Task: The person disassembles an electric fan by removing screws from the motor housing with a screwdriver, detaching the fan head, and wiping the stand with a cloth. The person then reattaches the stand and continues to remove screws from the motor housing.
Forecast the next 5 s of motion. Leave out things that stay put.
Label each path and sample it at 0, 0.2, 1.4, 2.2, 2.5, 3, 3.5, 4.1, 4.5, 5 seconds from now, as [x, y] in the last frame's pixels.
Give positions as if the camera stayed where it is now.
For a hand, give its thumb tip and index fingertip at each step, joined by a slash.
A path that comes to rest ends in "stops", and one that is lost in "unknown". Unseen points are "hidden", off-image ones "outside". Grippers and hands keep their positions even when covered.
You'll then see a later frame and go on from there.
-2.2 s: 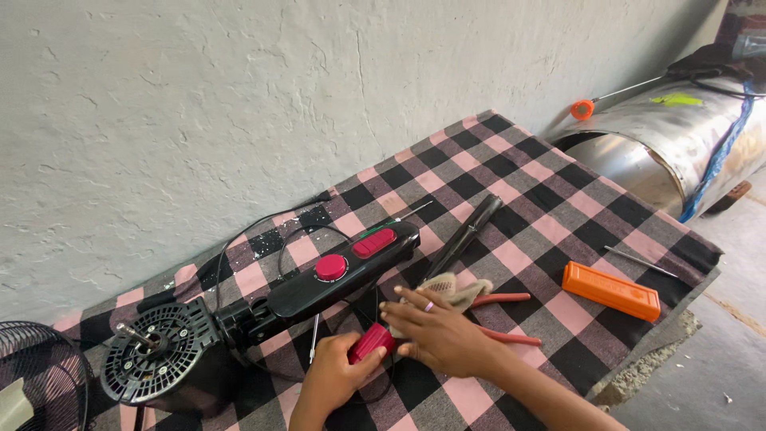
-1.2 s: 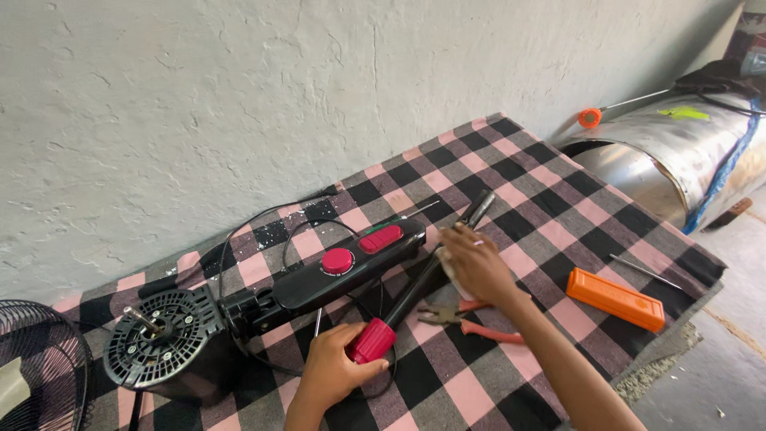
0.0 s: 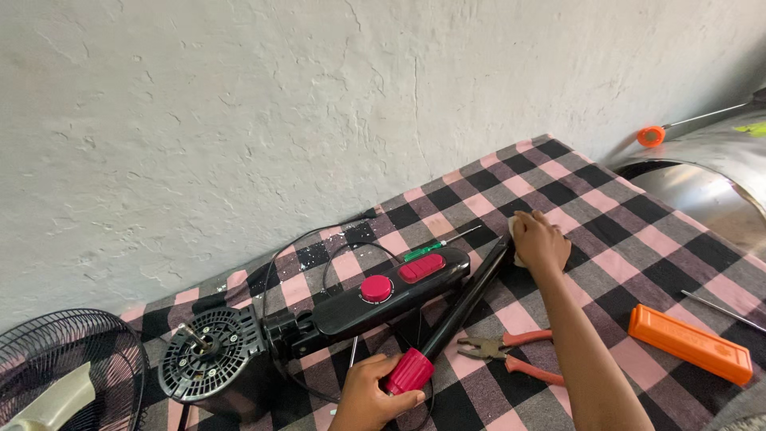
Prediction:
black fan stand pole with red collar: [460, 309] [466, 297] [457, 300] [498, 257] [509, 254] [507, 257] [528, 270] [572, 256] [455, 293] [353, 285]
beige wiping cloth: [516, 239] [526, 236] [469, 335] [488, 333] [494, 342] [491, 346] [532, 349] [535, 330] [520, 336] [520, 336]
left hand: [422, 398]/[407, 363] [421, 395]/[408, 356] [399, 379]/[396, 347] [463, 333]/[460, 312] [452, 311]/[467, 313] [450, 309]/[465, 301] [471, 335]/[468, 312] [534, 348]/[531, 313] [532, 286]/[531, 282] [420, 270]/[428, 258]
right hand: [520, 219]/[518, 214] [532, 203]/[532, 209] [434, 365]/[412, 337] [482, 298]/[483, 275] [470, 326]/[467, 305] [486, 299]/[485, 283] [500, 305]/[529, 325] [569, 328]/[577, 313] [651, 367]/[605, 287] [561, 287]/[555, 264]

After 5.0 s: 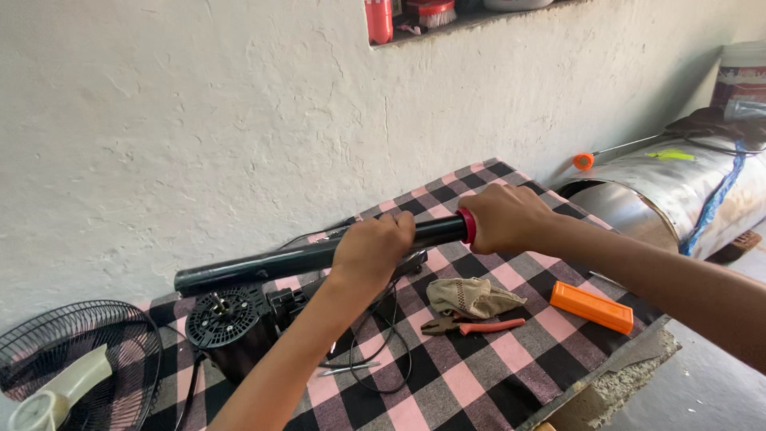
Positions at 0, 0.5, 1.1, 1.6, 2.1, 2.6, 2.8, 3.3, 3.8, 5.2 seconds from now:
black fan stand pole with red collar: [341, 249] [315, 254] [473, 320] [590, 321] [446, 279] [393, 294] [400, 280] [382, 325] [392, 310] [380, 327]
beige wiping cloth: [469, 298] [469, 298] [469, 298] [469, 298] [469, 298] [469, 298] [469, 298] [469, 298] [469, 298] [448, 284]
left hand: [388, 239]/[393, 229] [362, 249]/[372, 237] [429, 360]/[433, 328] [459, 342]/[463, 327] [448, 327]/[448, 319] [421, 287]/[417, 281] [418, 276]/[412, 268] [420, 308]/[406, 281] [419, 304]/[400, 294] [419, 306]/[402, 295]
right hand: [481, 245]/[478, 231] [448, 245]/[447, 228] [612, 291]/[543, 180] [570, 303]/[541, 273] [472, 206]/[473, 199] [433, 189]/[435, 191] [426, 179]/[428, 181] [463, 256]/[468, 270] [493, 286]/[479, 275] [427, 297]/[409, 273]

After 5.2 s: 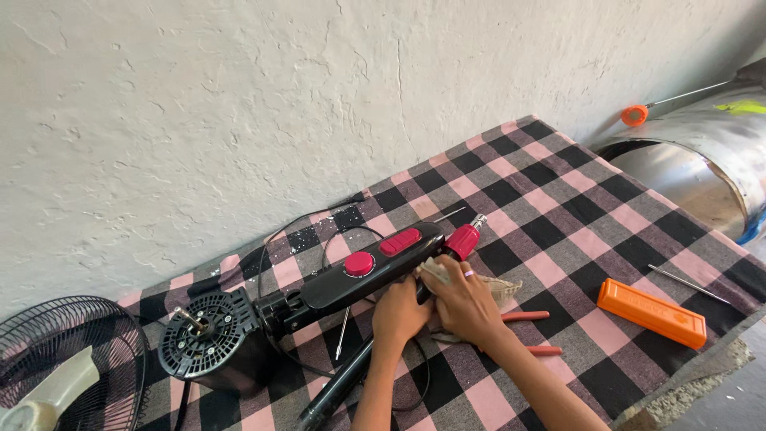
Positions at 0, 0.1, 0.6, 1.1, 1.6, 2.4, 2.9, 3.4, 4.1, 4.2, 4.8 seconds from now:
black fan stand pole with red collar: [389, 326] [393, 325] [394, 326] [393, 328] [389, 325] [386, 312] [388, 323] [423, 294] [577, 190] [619, 186] [622, 178]
beige wiping cloth: [473, 291] [475, 295] [469, 274] [478, 282] [485, 279] [489, 269] [485, 262] [500, 276] [522, 291] stops
black fan motor and control housing: [302, 300] [302, 300] [302, 300] [302, 300] [302, 300] [302, 300] [302, 300] [302, 300] [300, 289] [299, 293] [264, 362]
left hand: [434, 302]/[415, 288] [435, 301]/[416, 283] [437, 303]/[416, 283] [438, 301]/[415, 280] [436, 309]/[424, 291] [423, 304]/[416, 312] [428, 304]/[424, 299] [430, 311]/[427, 302] [425, 252]/[391, 201] [421, 260]/[400, 227] [396, 341]/[366, 238]
right hand: [444, 294]/[424, 267] [439, 298]/[425, 272] [459, 270]/[465, 256] [479, 261]/[484, 259] [492, 249]/[492, 248] [499, 244]/[489, 244] [492, 241]/[483, 240] [489, 249]/[520, 229] [537, 224]/[570, 212] [571, 209]/[608, 200] [669, 158]/[678, 155]

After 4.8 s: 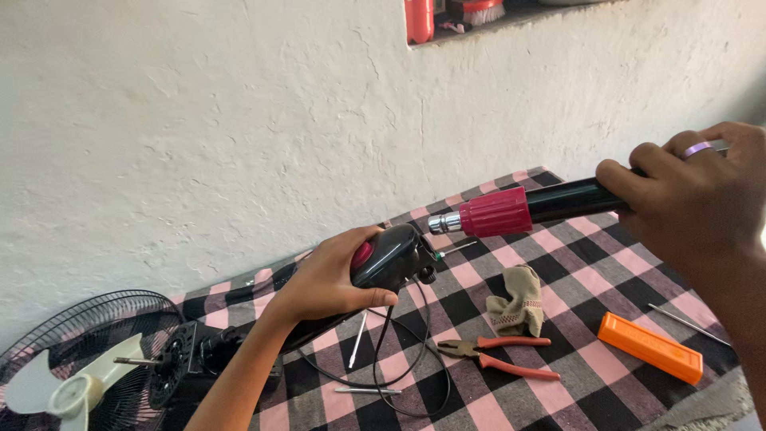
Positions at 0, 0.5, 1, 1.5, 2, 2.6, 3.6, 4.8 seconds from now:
black fan stand pole with red collar: [586, 198] [523, 160] [452, 115] [303, 133] [42, 123] [60, 98] [57, 76] outside
black fan motor and control housing: [293, 323] [220, 367] [236, 353] [221, 360] [165, 372] [156, 387] [160, 362] [145, 352]
left hand: [398, 306]/[383, 234] [285, 325]/[250, 236] [283, 359]/[211, 286] [267, 349]/[158, 283] [126, 205]/[49, 150] [124, 210]/[69, 154] [125, 195]/[69, 144] [41, 174]/outside
right hand: [621, 183]/[626, 180] [560, 164]/[550, 132] [462, 119]/[441, 94] [346, 78]/[324, 50] [157, 134]/[169, 75] [207, 263]/[201, 247] [222, 213]/[215, 255] [182, 215]/[169, 249]

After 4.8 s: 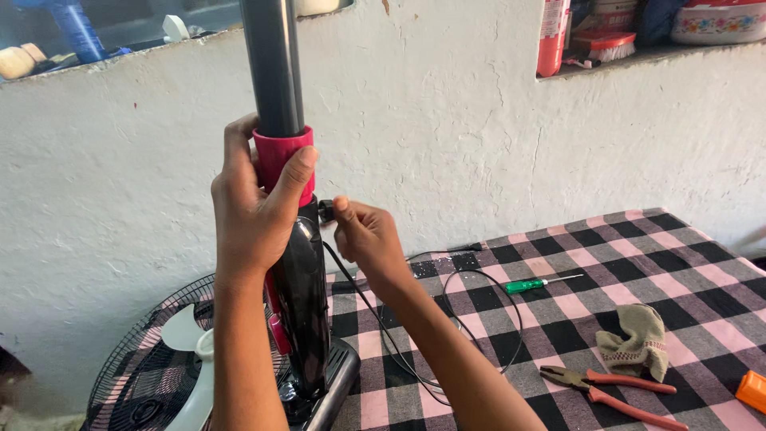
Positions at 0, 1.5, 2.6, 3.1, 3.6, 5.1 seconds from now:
black fan stand pole with red collar: [275, 78] [259, 86] [258, 83] [254, 83] [255, 65] [335, 103]
left hand: [310, 149]/[277, 121] [295, 135]/[262, 113] [290, 132]/[263, 115] [291, 133]/[264, 118] [301, 195]/[280, 171] [330, 229]/[318, 192]
right hand: [344, 200]/[324, 227] [343, 204]/[336, 185] [350, 175]/[336, 173] [342, 199]/[334, 196] [312, 211]/[311, 194] [346, 214]/[341, 216]

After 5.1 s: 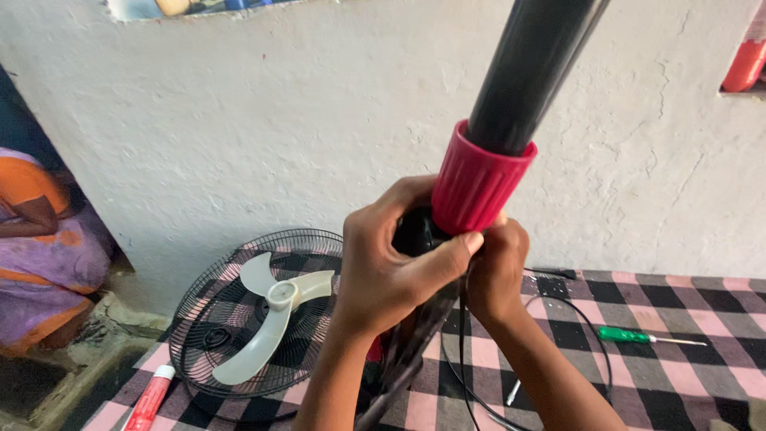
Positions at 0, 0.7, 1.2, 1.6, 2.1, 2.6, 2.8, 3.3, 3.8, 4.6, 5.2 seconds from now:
black fan stand pole with red collar: [523, 84] [510, 124] [463, 100] [484, 90] [488, 48] [488, 110] [458, 146] [448, 178] [542, 165] outside outside
black fan motor and control housing: [413, 329] [416, 337] [410, 313] [409, 329] [405, 334] [422, 325] [418, 318] [426, 304] [457, 277] [475, 370] [485, 376]
black power cord: [527, 359] [527, 359] [527, 359] [527, 359] [527, 359] [527, 359] [527, 359] [515, 354] [594, 233] [666, 370] [677, 355]
left hand: [470, 238]/[460, 188] [474, 232]/[460, 189] [450, 203]/[433, 169] [455, 212]/[444, 166] [455, 206]/[433, 169] [465, 218]/[445, 180] [459, 207]/[440, 181] [451, 205]/[440, 176] [529, 245]/[502, 210] [657, 313]/[625, 303] [680, 342]/[644, 322]
right hand: [472, 218]/[457, 216] [511, 218]/[457, 204] [453, 176]/[438, 209] [483, 185]/[442, 205] [451, 174]/[436, 206] [551, 324]/[563, 329] [530, 421]/[558, 409] [536, 406]/[541, 398] [619, 268]/[644, 251] outside [623, 389]/[629, 370]

